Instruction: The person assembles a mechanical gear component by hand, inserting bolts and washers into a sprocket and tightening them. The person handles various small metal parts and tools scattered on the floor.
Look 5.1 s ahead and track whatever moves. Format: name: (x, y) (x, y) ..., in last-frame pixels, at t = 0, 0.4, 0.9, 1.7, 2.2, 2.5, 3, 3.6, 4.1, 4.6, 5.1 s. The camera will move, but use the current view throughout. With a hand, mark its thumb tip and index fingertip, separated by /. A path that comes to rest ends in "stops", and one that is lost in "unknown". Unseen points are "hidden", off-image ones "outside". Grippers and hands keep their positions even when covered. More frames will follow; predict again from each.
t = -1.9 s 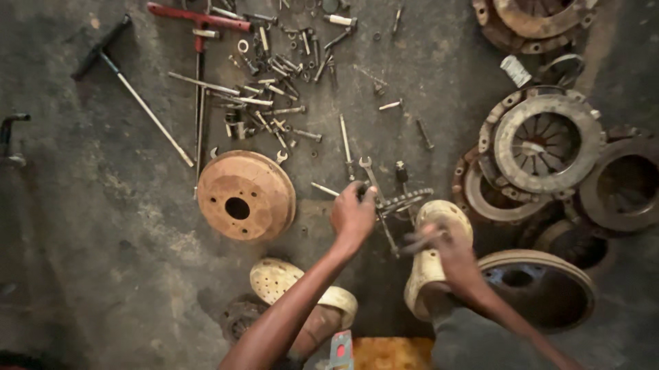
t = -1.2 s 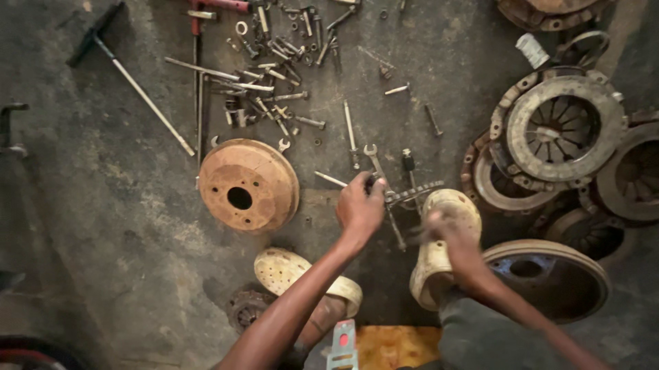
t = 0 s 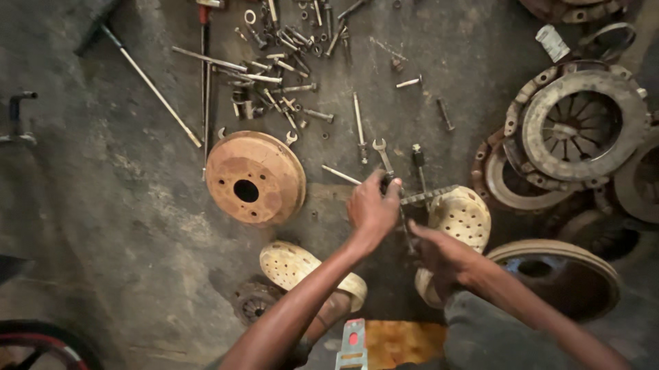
toothed steel sprocket: (425, 195) (429, 196) (429, 196) (405, 215) (414, 229) (476, 171) (484, 71) (455, 51) (473, 38) stops
long dark bolt: (405, 226) (405, 227) (404, 226) (380, 170) (338, 113) (310, 114) (330, 132) (303, 113) (284, 132) (289, 139) (237, 242)
left hand: (398, 179)/(386, 173) (399, 181)/(387, 180) (399, 182)/(386, 175) (397, 168)/(395, 168) (335, 110)/(336, 108) (310, 118)/(327, 114) (335, 138)/(334, 124) (311, 114)/(318, 113) (303, 124)/(309, 119) (302, 144)/(306, 138) (270, 231)/(260, 241)
right hand: (415, 226)/(403, 236) (405, 235)/(403, 237) (417, 240)/(422, 240) (434, 230)/(428, 217) (437, 255)/(430, 241) (526, 197)/(524, 182) (526, 87)/(524, 90) (493, 52)/(507, 72) (503, 37)/(543, 50) (412, 168)/(438, 145) (467, 221)/(483, 208)

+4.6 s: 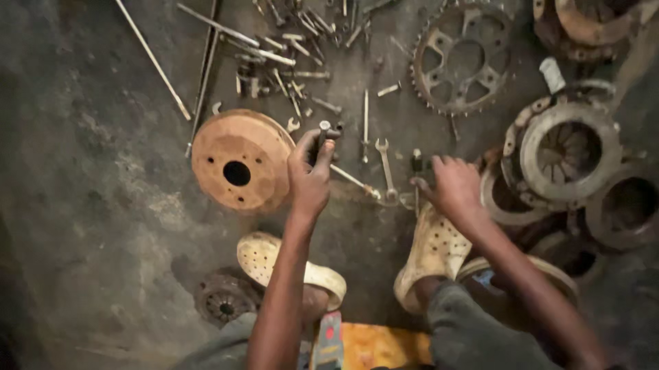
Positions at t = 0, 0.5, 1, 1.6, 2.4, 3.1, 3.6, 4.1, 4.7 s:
long dark bolt: (322, 136) (312, 189) (323, 226) (328, 213) (336, 194) stops
long silver threaded rod with nut: (366, 123) (366, 123) (366, 123) (366, 123) (366, 123) (366, 123) (403, 122) (418, 108) (394, 107)
left hand: (330, 143)/(333, 137) (324, 220)/(321, 228) (320, 224)/(324, 215) (356, 225)/(354, 217) (272, 30)/(273, 26) (345, 168)/(345, 167) (399, 127)/(403, 97) (414, 111)/(422, 91) (385, 81)/(387, 81)
right hand: (415, 182)/(438, 163) (464, 233)/(473, 224) (489, 267)/(482, 255) (449, 174)/(452, 159) (493, 131)/(469, 110) (417, 134)/(388, 124) (422, 129)/(415, 116) (416, 122)/(409, 92) (451, 73)/(450, 48)

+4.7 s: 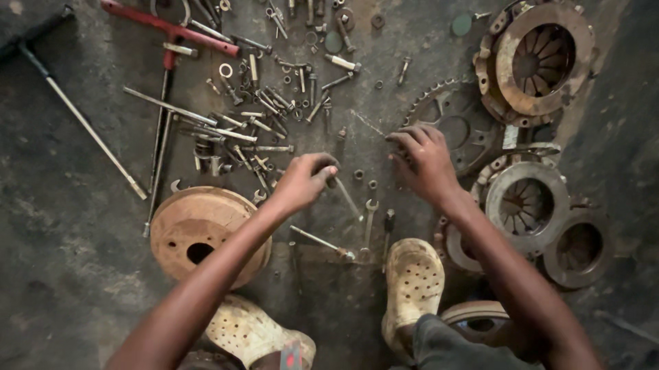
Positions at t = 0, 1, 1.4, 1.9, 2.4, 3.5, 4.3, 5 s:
long silver threaded rod with nut: (345, 193) (323, 183) stops
short steel bolt: (404, 70) (404, 70) (401, 97) (396, 137) (386, 174) (386, 174) (372, 165) (367, 165)
short silver bolt: hidden hidden (422, 140) (411, 143) (402, 180) hidden (390, 163) (390, 163)
left hand: (335, 168)/(336, 165) (358, 137)/(343, 127) (406, 63)/(419, 48) (392, 139)/(393, 127) (383, 178)/(386, 165) (384, 178)/(386, 159) (371, 164)/(371, 158) (365, 163)/(365, 158)
right hand: (393, 158)/(391, 138) (394, 177)/(391, 165) (419, 139)/(425, 122) (417, 159)/(424, 136) (402, 193)/(406, 171) (405, 177)/(402, 160) (427, 116)/(430, 91) (409, 176)/(444, 141)

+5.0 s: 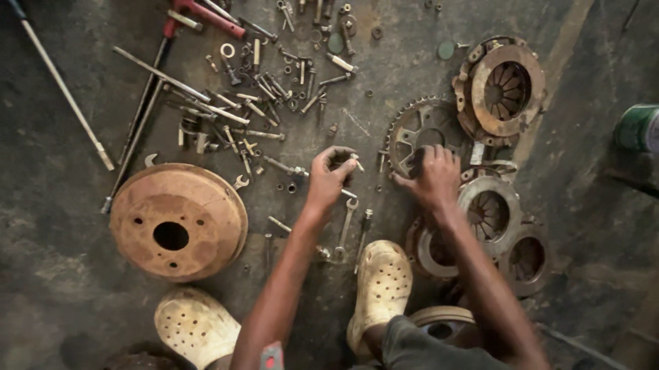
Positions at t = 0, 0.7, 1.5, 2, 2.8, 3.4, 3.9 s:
toothed steel sprocket: (429, 141) (407, 175) (403, 166) (407, 150) (407, 104) stops
short steel bolt: (357, 162) (376, 157) (373, 161) (389, 150) (384, 115) (383, 111) (388, 107)
left hand: (354, 161)/(354, 157) (370, 154)/(371, 149) (365, 163)/(368, 156) (353, 139)/(371, 148) (379, 126)/(358, 122) (368, 117)/(357, 117) (288, 116)/(279, 113)
right hand: (392, 179)/(427, 149) (394, 228)/(396, 181) (380, 224)/(397, 172) (381, 206)/(397, 154) (399, 164)/(402, 117) (391, 152)/(397, 118) (392, 197)/(393, 178)

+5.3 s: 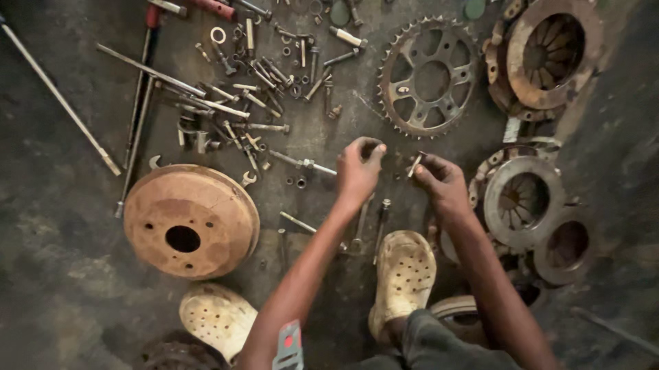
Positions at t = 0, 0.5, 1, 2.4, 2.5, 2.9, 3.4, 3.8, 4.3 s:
short silver bolt: (415, 164) (422, 162) (419, 170) (383, 186) (378, 190) (377, 198) (382, 204) (380, 191) (412, 185)
metal sleeve nut: (301, 182) (301, 182) (301, 182) (309, 185) (328, 181) (359, 190) (369, 199) (377, 187) (405, 181)
left hand: (383, 144)/(379, 144) (386, 180)/(387, 166) (316, 140)/(303, 127) (308, 191)/(310, 174) (328, 188)/(328, 175) (356, 198)/(360, 187) (371, 214)/(375, 203) (379, 205)/(378, 194) (396, 184)/(399, 170)
right hand: (416, 169)/(411, 162) (424, 165)/(429, 147) (432, 161)/(431, 149) (388, 189)/(392, 178) (384, 196)/(390, 182) (377, 208)/(382, 191) (376, 216)/(383, 189) (380, 204)/(388, 183) (404, 187)/(404, 166)

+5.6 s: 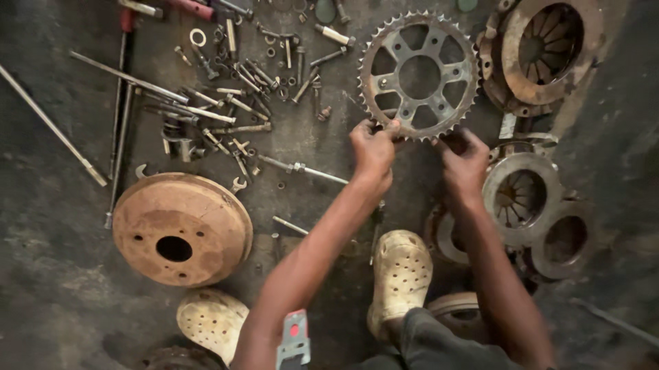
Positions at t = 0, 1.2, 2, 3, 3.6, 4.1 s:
toothed steel sprocket: (419, 76) (423, 89) (425, 93) stops
short steel bolt: (382, 82) (382, 91) (386, 90) (386, 90) (393, 91) (394, 88)
left hand: (397, 120)/(394, 115) (387, 129)/(388, 123) (390, 125)/(385, 122) (383, 88)/(361, 90) (392, 87)/(361, 86) (394, 83)/(361, 76)
right hand: (435, 141)/(440, 131) (448, 101)/(457, 90) (472, 115)/(469, 111) (467, 112)/(469, 102) (465, 113)/(463, 106) (466, 114)/(463, 109)

